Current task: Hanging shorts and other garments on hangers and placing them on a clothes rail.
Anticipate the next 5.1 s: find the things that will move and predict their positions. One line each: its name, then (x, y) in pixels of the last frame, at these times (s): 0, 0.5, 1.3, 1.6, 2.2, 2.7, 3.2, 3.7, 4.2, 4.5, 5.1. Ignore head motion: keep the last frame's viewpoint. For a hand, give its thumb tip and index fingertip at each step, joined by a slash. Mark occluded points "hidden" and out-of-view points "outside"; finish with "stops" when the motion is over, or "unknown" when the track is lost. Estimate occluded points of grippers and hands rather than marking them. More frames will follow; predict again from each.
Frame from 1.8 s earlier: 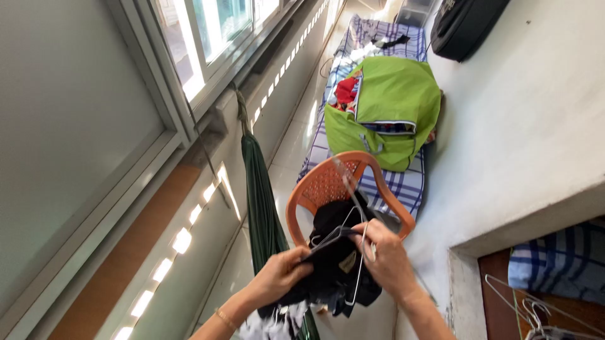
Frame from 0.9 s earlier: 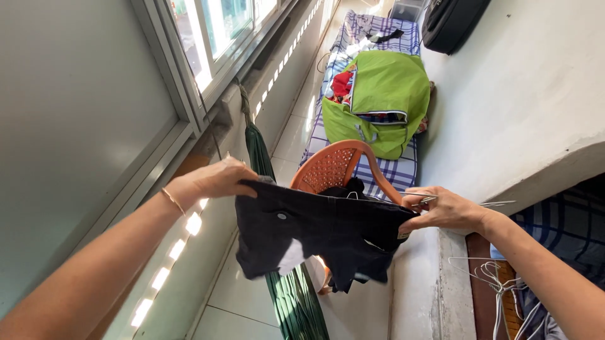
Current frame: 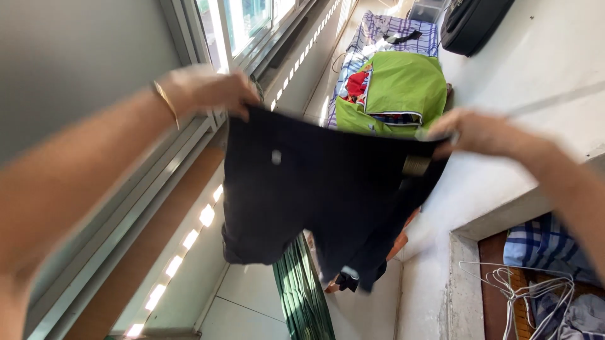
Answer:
dark grey shorts: (326, 189) (332, 292) (308, 236) (320, 239) (319, 265) (303, 246) (317, 225) (330, 208) (332, 203) (333, 210) (343, 215)
silver notched wire hanger: (501, 113) (440, 269) (409, 207) (344, 184) (373, 246) (351, 263) (368, 221) (371, 188) (364, 186) (364, 194) (376, 177)
left hand: (249, 146)/(251, 135) (261, 258)/(266, 254) (233, 256)/(229, 249) (330, 238)/(318, 222) (317, 234)/(319, 223) (314, 233)/(312, 223) (280, 291)/(285, 285) (289, 269)/(287, 264) (306, 271)/(303, 268) (316, 264)/(311, 259) (321, 286)/(323, 258)
right hand: (440, 156)/(428, 136) (412, 278)/(400, 274) (388, 231)/(388, 224) (331, 217)/(326, 208) (383, 263)/(376, 245) (351, 283)/(342, 261) (388, 215)/(374, 213) (383, 165)/(379, 160) (374, 158)/(374, 152) (372, 160)/(372, 157) (386, 150)/(378, 156)

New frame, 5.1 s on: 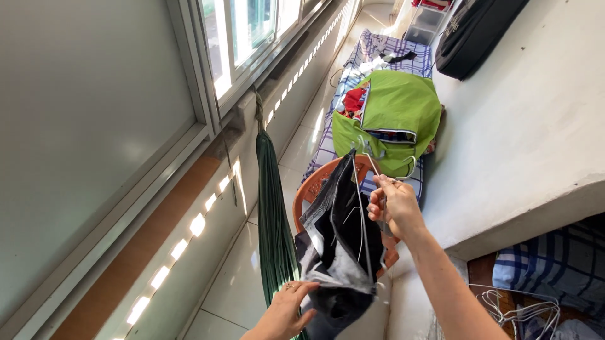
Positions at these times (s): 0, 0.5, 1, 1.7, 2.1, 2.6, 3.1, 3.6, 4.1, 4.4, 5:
dark grey shorts: (338, 241) (361, 255) (372, 250) (394, 225) (403, 220) (414, 249) (439, 318) outside outside outside hidden
silver notched wire hanger: (373, 203) (384, 186) (393, 173) (427, 135) (442, 136) (459, 168) (497, 245) outside hidden hidden hidden
left hand: (313, 314)/(316, 284) (309, 279)/(311, 265) (336, 274)/(340, 250) (341, 204)/(334, 207) (375, 207)/(373, 186) (382, 196)/(385, 194) (502, 269)/(513, 242) outside unknown
right hand: (384, 177)/(376, 182) (388, 162)/(386, 179) (391, 155)/(388, 165) (433, 103)/(423, 122) (452, 113)/(444, 122) (473, 147)/(461, 159) (515, 227)/(504, 246) outside unknown

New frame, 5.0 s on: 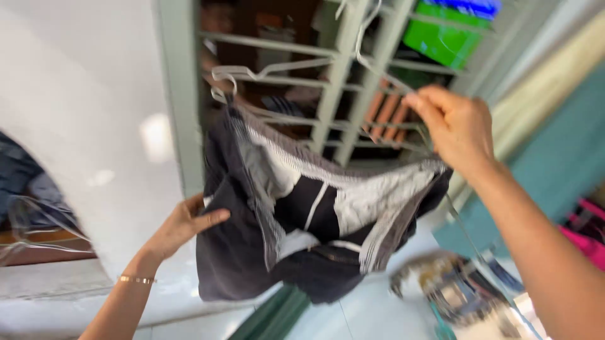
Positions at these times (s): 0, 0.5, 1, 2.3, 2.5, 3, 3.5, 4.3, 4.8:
dark grey shorts: (312, 212) (382, 227) (427, 246) outside outside outside outside outside outside
silver notched wire hanger: (350, 90) (452, 102) (525, 129) outside outside outside outside outside outside
left hand: (227, 215)/(225, 196) (293, 201)/(294, 184) (326, 219)/(321, 216) (598, 273)/(601, 279) outside outside outside outside outside
right hand: (410, 99)/(413, 104) (542, 124)/(538, 124) outside outside outside outside outside outside outside

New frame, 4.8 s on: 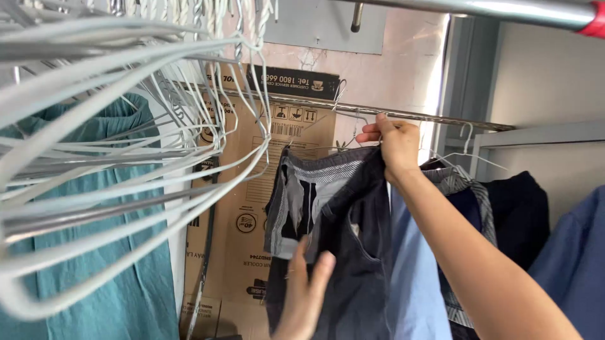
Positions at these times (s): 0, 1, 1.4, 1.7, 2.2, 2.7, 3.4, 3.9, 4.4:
dark grey shorts: (336, 236) (319, 250) (306, 297) stops
silver notched wire hanger: (336, 123) (323, 142) (337, 146) (337, 146) (337, 146) (337, 146) (337, 146) hidden hidden
bunch of white wire hangers: (132, 161) (132, 161) (132, 161) (132, 161) (20, 62) (59, 47) (195, 116) (227, 111) (255, 82)
left hand: (322, 253)/(298, 241) (309, 288)/(298, 269) (372, 220)/(382, 199) (281, 141)/(310, 58) (41, 14)/(45, 13) outside (192, 59)/(218, 109) (206, 68)/(221, 77) outside/(233, 6)
right hand: (380, 114)/(370, 128) (339, 147)/(336, 158) (338, 102)/(335, 89) (241, 110)/(266, 49) (192, 105)/(194, 37) (224, 93)/(248, 16) (200, 1)/(199, 63) (189, 46)/(191, 70) outside

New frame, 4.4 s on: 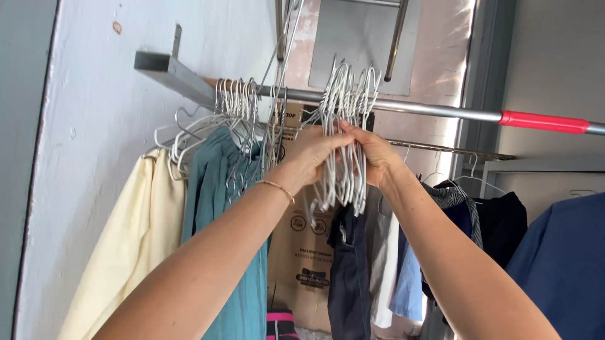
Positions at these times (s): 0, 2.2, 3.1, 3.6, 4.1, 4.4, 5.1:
bunch of white wire hangers: (345, 151) outside hidden hidden hidden hidden hidden
left hand: (352, 138)/(348, 140) outside unknown
right hand: (342, 122)/(337, 132) outside unknown

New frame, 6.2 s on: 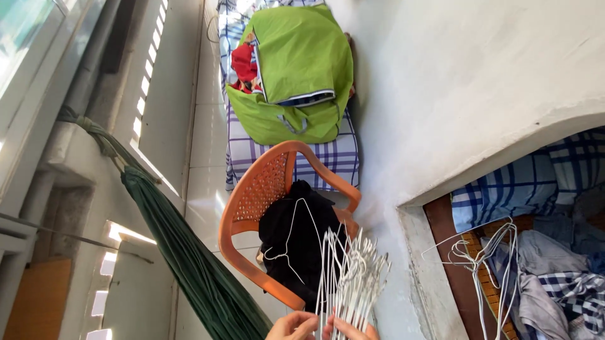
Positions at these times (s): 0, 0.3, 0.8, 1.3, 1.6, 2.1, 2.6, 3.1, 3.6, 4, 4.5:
bunch of white wire hangers: (352, 283) (358, 236) (353, 251) (351, 259) (337, 240) stops
single white hanger: (298, 241) (298, 241) (298, 241) (298, 241) (298, 241) (300, 248) (337, 238) (326, 269) (332, 271) (332, 248) (331, 224)
left hand: (313, 319)/(313, 319) (311, 316)/(311, 313) (312, 330)/(313, 328) (293, 285)/(296, 284) (284, 273)/(285, 270) (286, 275)/(287, 271) (290, 277)/(292, 273) (292, 278)/(294, 274) (295, 267)/(297, 264) (313, 223)/(311, 222) (316, 199)/(318, 213)
right hand: (339, 319)/(336, 310) (344, 292)/(342, 284) unknown

